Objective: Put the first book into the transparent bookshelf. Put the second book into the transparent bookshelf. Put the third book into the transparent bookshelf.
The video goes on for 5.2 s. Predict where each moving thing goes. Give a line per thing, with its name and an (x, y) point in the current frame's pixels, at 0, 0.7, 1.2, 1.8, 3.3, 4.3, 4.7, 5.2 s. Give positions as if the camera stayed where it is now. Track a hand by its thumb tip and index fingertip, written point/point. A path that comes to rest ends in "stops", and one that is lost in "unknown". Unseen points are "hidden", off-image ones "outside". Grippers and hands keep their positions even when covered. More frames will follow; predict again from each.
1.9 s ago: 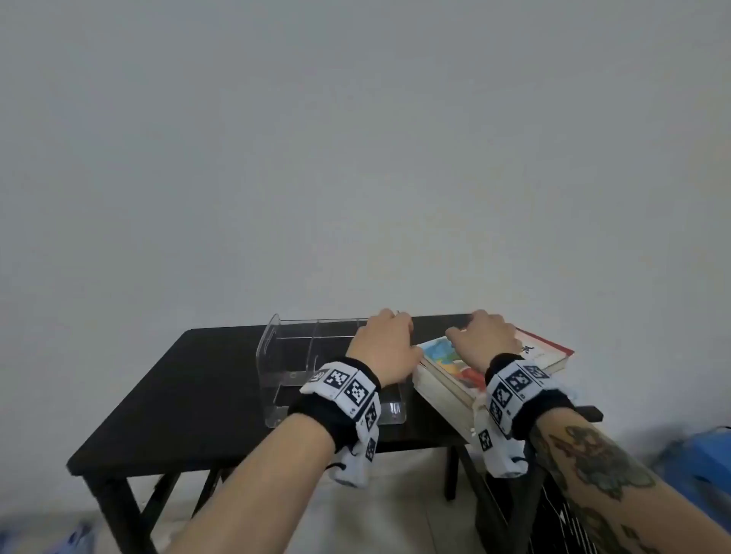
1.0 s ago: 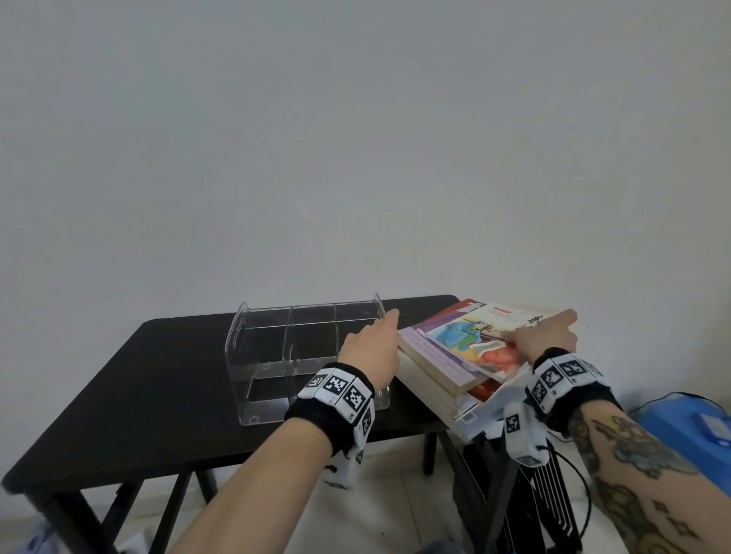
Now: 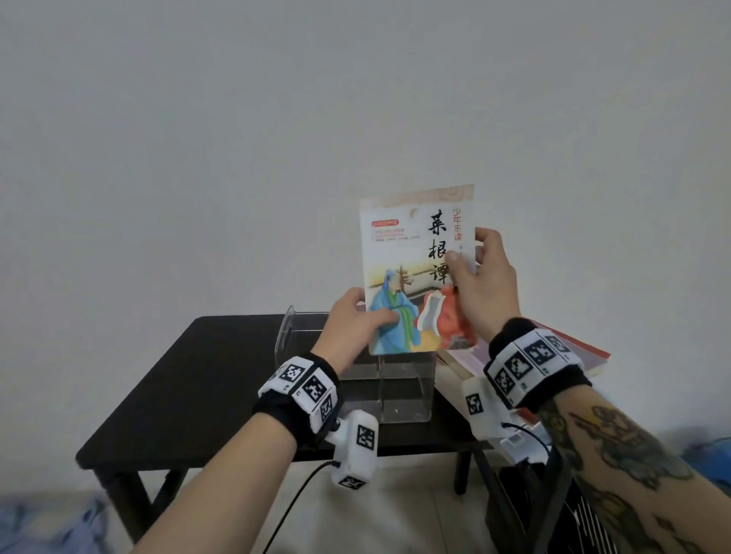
white book with blue and red figures: (418, 271) (415, 306) (426, 326) (429, 326) hidden (448, 348) stops
thick purple book: (468, 361) (468, 361) (512, 362) (535, 358) (429, 316) (427, 329) stops
thin red booklet: (571, 347) (571, 347) (571, 347) (571, 347) (571, 347) (571, 347) (525, 363) (577, 285)
left hand: (402, 317)/(387, 305) (414, 348)/(399, 290) (434, 380)/(418, 325) (441, 388)/(419, 330) (434, 397)/(417, 355) (437, 409)/(409, 340) stops
right hand: (454, 250)/(467, 233) (490, 345)/(542, 333) (510, 355)/(581, 366) (571, 345)/(596, 342) (418, 315)/(443, 299) (504, 328)/(514, 328) (518, 372)/(562, 391) (604, 298)/(616, 295)

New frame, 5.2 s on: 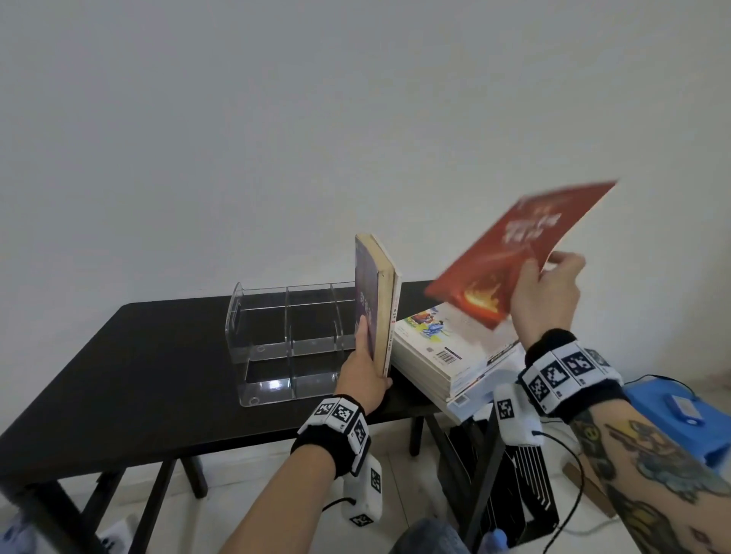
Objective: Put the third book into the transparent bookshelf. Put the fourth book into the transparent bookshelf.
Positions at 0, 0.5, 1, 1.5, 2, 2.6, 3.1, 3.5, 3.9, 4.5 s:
thick purple book: (375, 302) (371, 320) (379, 314) stops
thin red booklet: (514, 249) (441, 157) (346, 265) (369, 294) (368, 292) (367, 293) (367, 333) (370, 302) (375, 270) (375, 270)
white book with lilac stripe: (455, 337) (455, 337) (455, 337) (455, 337) (454, 333) (510, 210) (420, 198) (366, 275) (365, 291) (361, 301)
left hand: (389, 380)/(358, 313) (388, 381)/(357, 314) (419, 383)/(372, 326) (385, 384)/(363, 321) (395, 383)/(368, 318) (396, 391)/(368, 319) (393, 387)/(361, 322) (405, 385)/(355, 328) (418, 382)/(367, 323) (397, 395)/(363, 322)
right hand: (538, 261)/(548, 258) (434, 226)/(435, 257) (372, 327)/(387, 266) (420, 312)/(421, 290) (451, 341)/(513, 339) (510, 243)/(530, 246) (398, 261)/(426, 241) (366, 326)/(380, 320) (361, 350)/(374, 353) (442, 344)/(488, 333)

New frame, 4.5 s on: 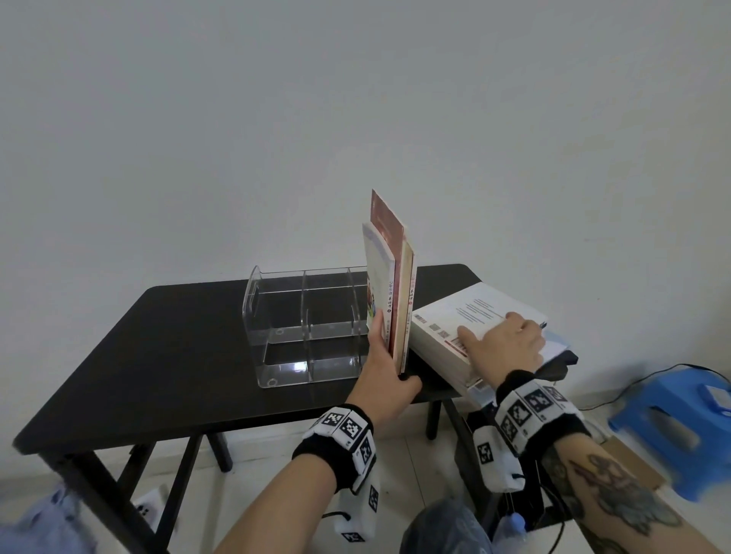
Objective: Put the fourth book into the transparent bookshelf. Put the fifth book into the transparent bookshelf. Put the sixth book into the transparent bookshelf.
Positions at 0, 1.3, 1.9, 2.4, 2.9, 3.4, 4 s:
white book with black text: (474, 322) (541, 103) (360, 239) (370, 270) (372, 280) stops
black and pale blue book: hidden (466, 332) (466, 332) (466, 332) (466, 332) (477, 325) (490, 330)
left hand: (416, 379)/(382, 305) (412, 377)/(381, 299) (421, 354)/(382, 366) (425, 354)/(392, 327) (411, 340)/(401, 330) (421, 362)/(381, 311) (424, 381)/(377, 316)
right hand: (462, 329)/(511, 318) (481, 193)/(520, 179) (371, 302)/(385, 263) (364, 322)/(382, 303) (372, 341)/(383, 361) (472, 335)/(517, 336) (508, 340)/(512, 355)

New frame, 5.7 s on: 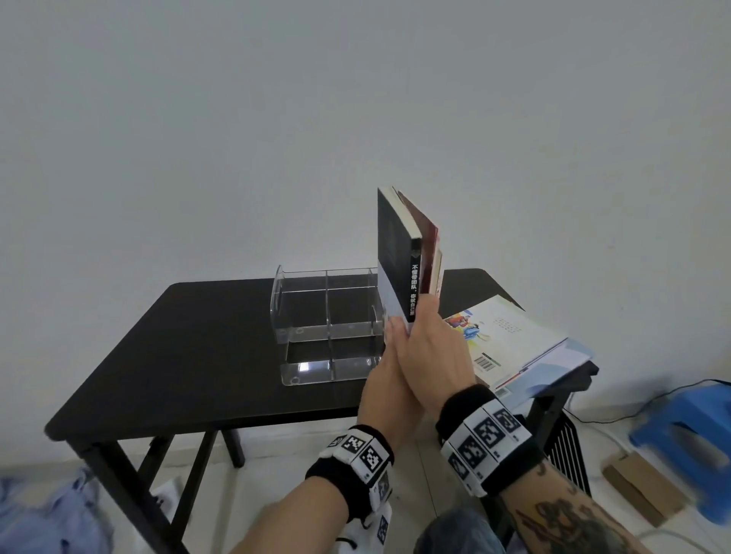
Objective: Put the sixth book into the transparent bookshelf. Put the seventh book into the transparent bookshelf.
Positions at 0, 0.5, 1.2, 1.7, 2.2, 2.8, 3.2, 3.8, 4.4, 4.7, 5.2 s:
black and pale blue book: (399, 257) (392, 279) (387, 292) stops
white book with green stripe: (503, 337) (503, 337) (503, 337) (498, 335) (517, 291) (519, 151) (386, 236) (384, 279) (386, 278) (384, 272) (382, 279)
left hand: (422, 375)/(405, 328) (393, 367)/(395, 357) (405, 363)/(376, 309) (405, 366)/(392, 339) (396, 355)/(394, 333) (374, 342)/(377, 339) (388, 353)/(385, 355) (385, 345)/(389, 345) (380, 343)/(388, 337) (393, 341)/(394, 324) (388, 363)/(388, 345)
right hand: (393, 314)/(413, 319) (393, 327)/(404, 327) (480, 332)/(491, 335) (497, 350)/(554, 343) (536, 292)/(544, 293) (466, 240)/(506, 250) (396, 304)/(413, 307) (388, 345)/(391, 334) (391, 340)/(393, 327) (387, 337)/(391, 321) (388, 338)/(393, 343)

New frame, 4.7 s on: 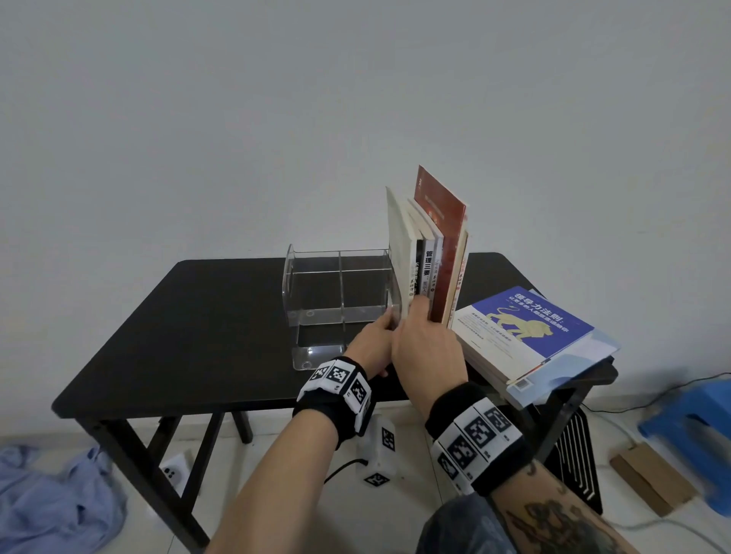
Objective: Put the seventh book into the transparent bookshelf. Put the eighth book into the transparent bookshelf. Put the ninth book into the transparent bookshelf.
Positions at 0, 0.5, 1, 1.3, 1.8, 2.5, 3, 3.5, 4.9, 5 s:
white book with green stripe: (402, 254) (399, 261) (409, 280) stops
blue book with yellow lion: (521, 329) (521, 329) (521, 329) (521, 329) (529, 331) (683, 130) (416, 216) (379, 270) (391, 278) (391, 279)
white book with red and orange figures: hidden hidden hidden hidden (521, 366) (521, 366) (521, 366) (521, 366) (540, 345) (540, 345)
left hand: (410, 327)/(409, 308) (402, 349)/(403, 331) (410, 352)/(407, 330) (415, 355)/(407, 326) (413, 355)/(406, 325) (415, 359)/(400, 322) (429, 369)/(360, 304) (422, 379)/(394, 313) (396, 355)/(381, 297) (395, 355)/(381, 296)
right hand: (405, 323)/(409, 306) (405, 324)/(409, 329) (425, 335)/(432, 364) (505, 320)/(530, 332) (534, 342)/(550, 350) (591, 197)/(631, 182) (408, 268)/(441, 230) (385, 315)/(403, 263) (536, 361)/(564, 371) (546, 363)/(565, 369)

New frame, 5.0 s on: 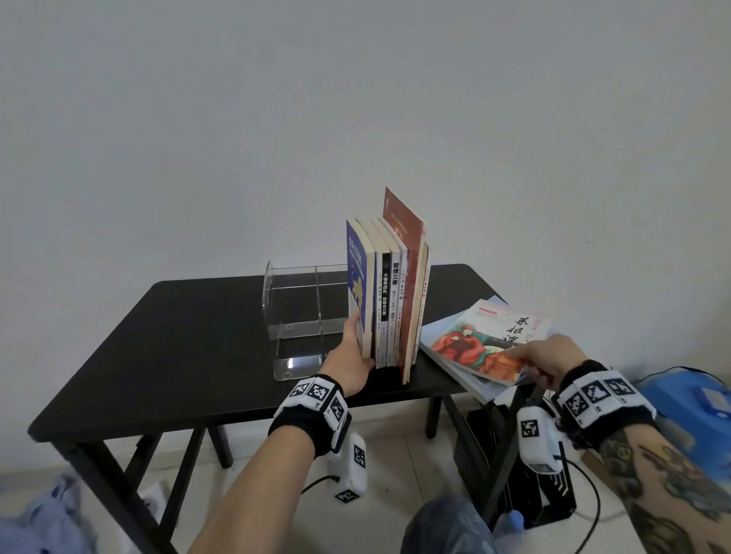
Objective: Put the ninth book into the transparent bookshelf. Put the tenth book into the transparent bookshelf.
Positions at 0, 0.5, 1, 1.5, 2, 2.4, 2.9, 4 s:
blue book with yellow lion: (360, 286) (359, 285) (353, 313) (369, 286) stops
white book with red and orange figures: (493, 340) (526, 262) (401, 196) (347, 267) (359, 284) stops
large light blue book: (468, 368) (468, 368) (468, 368) (468, 368) (468, 368) (468, 368) (493, 345) (527, 310)
left hand: (371, 360)/(356, 307) (382, 365)/(356, 307) (385, 365)/(352, 312) (387, 365)/(361, 319) (377, 352)/(358, 322) (372, 360)/(352, 317) stops
right hand: (507, 360)/(523, 364) (518, 281)/(507, 288) (384, 268)/(395, 276) (355, 326)/(368, 279) (377, 346)/(377, 321) (468, 329)/(477, 324) (494, 356)/(556, 358) (519, 308)/(515, 310)

